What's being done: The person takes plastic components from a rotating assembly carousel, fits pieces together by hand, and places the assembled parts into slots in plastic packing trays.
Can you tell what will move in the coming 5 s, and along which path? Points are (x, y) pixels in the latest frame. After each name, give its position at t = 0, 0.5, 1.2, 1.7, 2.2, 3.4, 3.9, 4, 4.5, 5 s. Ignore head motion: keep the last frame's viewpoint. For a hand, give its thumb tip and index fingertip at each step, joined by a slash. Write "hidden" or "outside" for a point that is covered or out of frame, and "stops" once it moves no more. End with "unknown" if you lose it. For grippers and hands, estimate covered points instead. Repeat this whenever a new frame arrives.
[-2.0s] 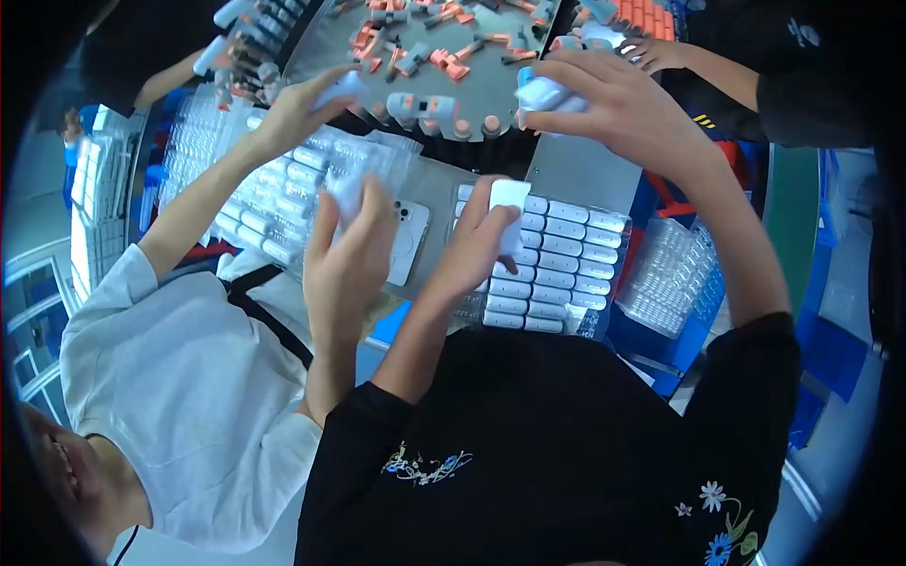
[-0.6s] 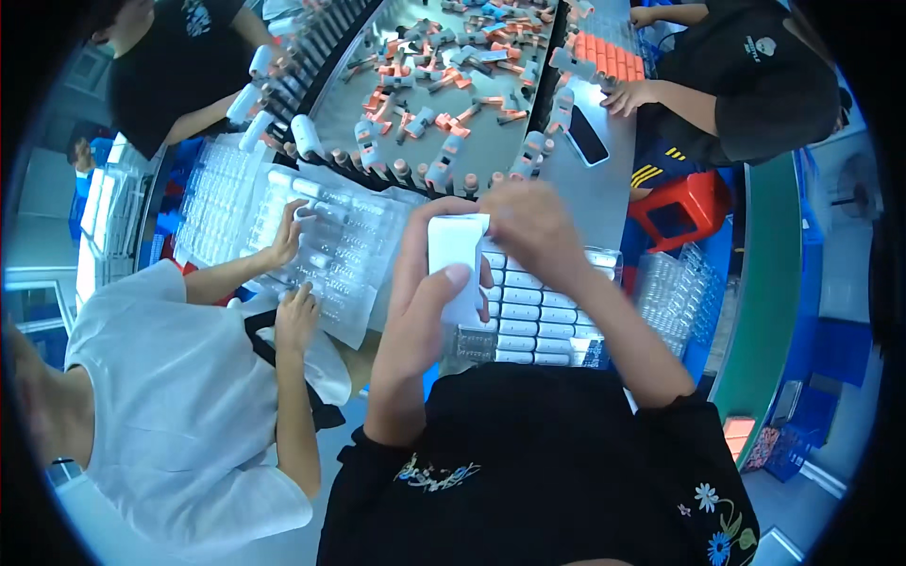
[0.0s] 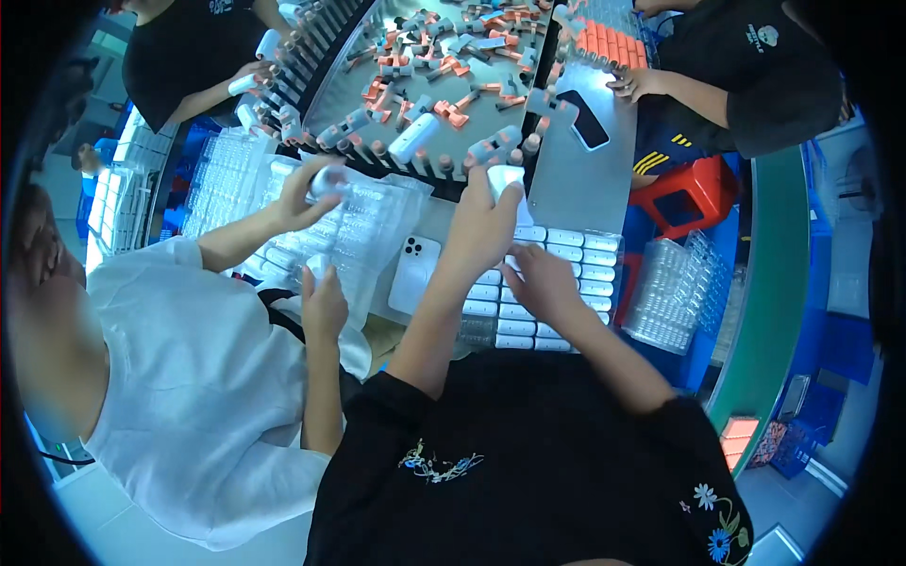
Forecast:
stack of white plastic shells: (510, 192) (503, 134) (530, 140) hidden hidden hidden hidden hidden hidden hidden
white plastic shell: hidden hidden hidden hidden hidden (583, 65) (529, 128) stops
stack of white plastic shells: (515, 328) (515, 328) (515, 328) (515, 328) (515, 328) (515, 328) (515, 328) (515, 328) (515, 329) (573, 227)
left hand: (511, 184)/(493, 167) (493, 155)/(511, 126) (507, 142)/(545, 130) (455, 151)/(444, 126) (407, 197)/(385, 188) (491, 145)/(483, 138) (506, 257)/(498, 248) (518, 298)/(520, 288) (520, 339)/(525, 322) (546, 231)/(566, 193)
right hand: (508, 270)/(511, 257) (597, 313)/(597, 298) (588, 320)/(585, 304) (595, 301)/(596, 278) (596, 308)/(597, 287) (587, 77)/(587, 84) (534, 171)/(550, 159) (557, 240)/(565, 223) (550, 349)/(552, 325) (556, 341)/(554, 321)

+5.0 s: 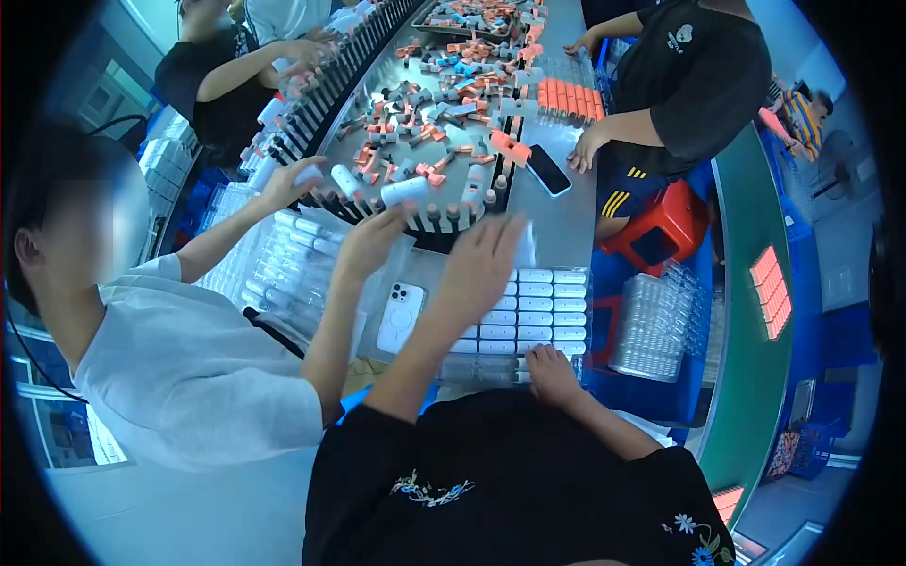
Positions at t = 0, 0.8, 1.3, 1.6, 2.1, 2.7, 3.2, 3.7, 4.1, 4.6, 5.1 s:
stack of white plastic shells: (521, 248) (427, 192) (472, 217) hidden hidden hidden hidden hidden hidden hidden hidden
stack of white plastic shells: (529, 365) (479, 168) (520, 210) (513, 146) hidden hidden hidden hidden hidden hidden hidden
stack of white plastic shells: (460, 328) (460, 328) (460, 328) (460, 328) (460, 328) (457, 330) (454, 332) (480, 279) (462, 174) (459, 280) hidden
stack of white plastic shells: (569, 334) (569, 334) (569, 334) (569, 334) (569, 334) (569, 334) (569, 334) (569, 334) (575, 210) (470, 188) (535, 186)
left hand: (506, 262)/(518, 226) (444, 213)/(420, 196) (483, 237)/(470, 210) (467, 196)/(453, 178) (432, 235)/(405, 233) (462, 392)/(455, 377) (466, 340)/(466, 329) (493, 296)/(473, 263) (490, 186)/(464, 172) (479, 274)/(465, 285) (502, 178)/(476, 180)
right hand: (536, 374)/(532, 355) (481, 191)/(472, 160) (516, 228)/(523, 203) (498, 158)/(516, 154) (434, 198)/(435, 187) (390, 259)/(387, 224) (579, 349)/(573, 329) (573, 358)/(575, 324) (574, 222)/(573, 189) (473, 211)/(466, 174) (539, 202)/(530, 180)

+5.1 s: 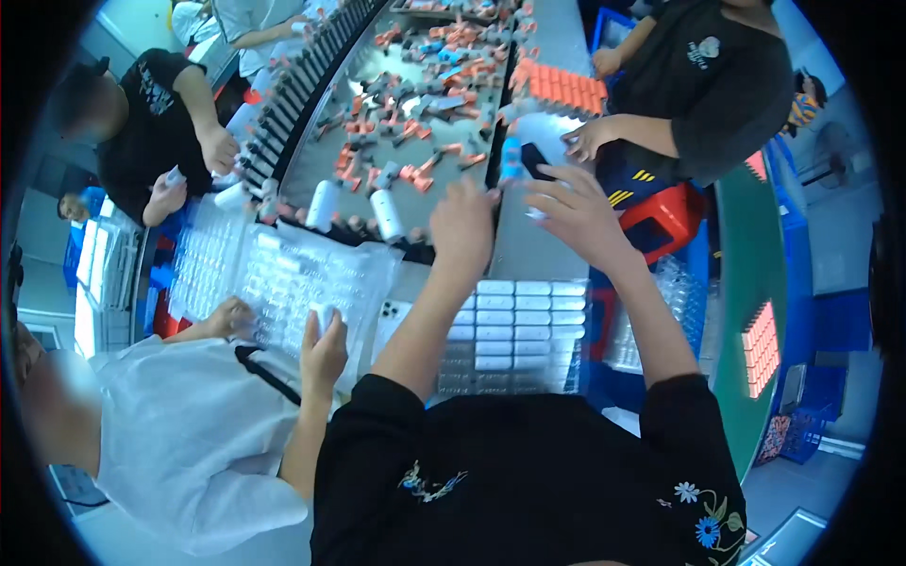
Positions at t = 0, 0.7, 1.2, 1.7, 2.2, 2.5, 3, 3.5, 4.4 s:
stack of white plastic shells: (494, 348) (494, 348) (492, 352) (480, 193) (417, 222) (440, 249) hidden hidden hidden
stack of white plastic shells: (532, 348) (532, 348) (530, 353) (565, 241) (475, 193) (483, 244) (485, 200) hidden hidden
stack of white plastic shells: (494, 334) (494, 334) (494, 334) (494, 334) (494, 334) (494, 334) (494, 334) (492, 332) (504, 284)
stack of white plastic shells: (568, 333) (568, 333) (568, 333) (568, 333) (568, 333) (568, 333) (568, 333) (564, 333) (574, 253)
left hand: (501, 197)/(472, 198) (472, 328)/(469, 319) (500, 365)/(501, 348) (498, 211)/(456, 183) (433, 234)/(399, 230) (455, 250)/(432, 243) (456, 219)/(436, 213) (489, 332)/(495, 315) (510, 302)/(487, 265)
right hand: (541, 225)/(532, 203) (539, 335)/(538, 317) (533, 370)/(530, 347) (585, 250)/(562, 219) (482, 215)/(458, 186) (476, 253)/(486, 226) (494, 210)/(485, 179) (570, 332)/(569, 314) (582, 272)/(570, 229)

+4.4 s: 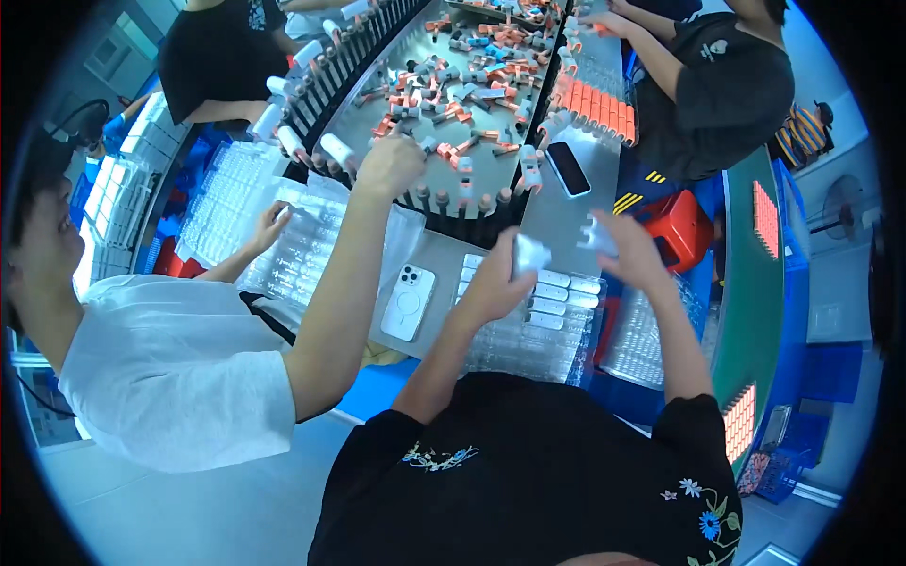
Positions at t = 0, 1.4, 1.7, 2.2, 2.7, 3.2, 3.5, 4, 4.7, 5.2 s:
stack of white plastic shells: (528, 256) (518, 168) hidden hidden hidden hidden hidden hidden hidden hidden
stack of white plastic shells: (475, 292) (475, 292) (475, 292) (471, 292) (504, 289) (519, 151) (471, 162) (401, 218) hidden hidden
stack of white plastic shells: (549, 306) (549, 306) (549, 306) (546, 306) (548, 192) (549, 219) (549, 234) (458, 194) hidden hidden
left hand: (531, 276)/(512, 239) (524, 181)/(507, 177) (498, 186)/(481, 181) (475, 307)/(480, 291) (509, 301)/(497, 269) (517, 168)/(493, 135) (498, 176)/(472, 162) (427, 206)/(388, 218) (494, 198)/(488, 170) (422, 199)/(407, 199)
right hand: (602, 259)/(595, 215) (508, 290)/(513, 260) (580, 315)/(578, 299) (547, 318)/(544, 301) (564, 221)/(536, 191) (470, 223)/(469, 202) (530, 255)/(542, 231) (456, 213)/(470, 188) (392, 185)/(404, 153) (584, 308)/(585, 289)

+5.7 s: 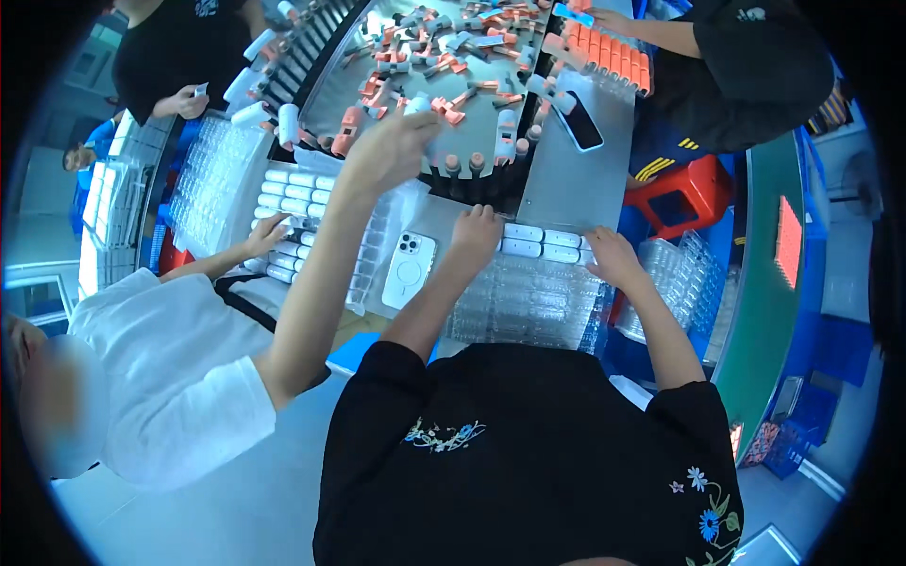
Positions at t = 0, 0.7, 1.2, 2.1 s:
stack of white plastic shells: (484, 229) (454, 115) (474, 157) (381, 138)
stack of white plastic shells: (593, 250) (524, 97) (460, 133) (446, 145)
left hand: (483, 237)/(490, 222) (482, 134)/(453, 121) (492, 172)/(473, 147) (415, 168)/(401, 172)
right hand: (593, 266)/(590, 236) (519, 117)/(523, 83) (458, 185)/(473, 145) (442, 166)/(447, 130)

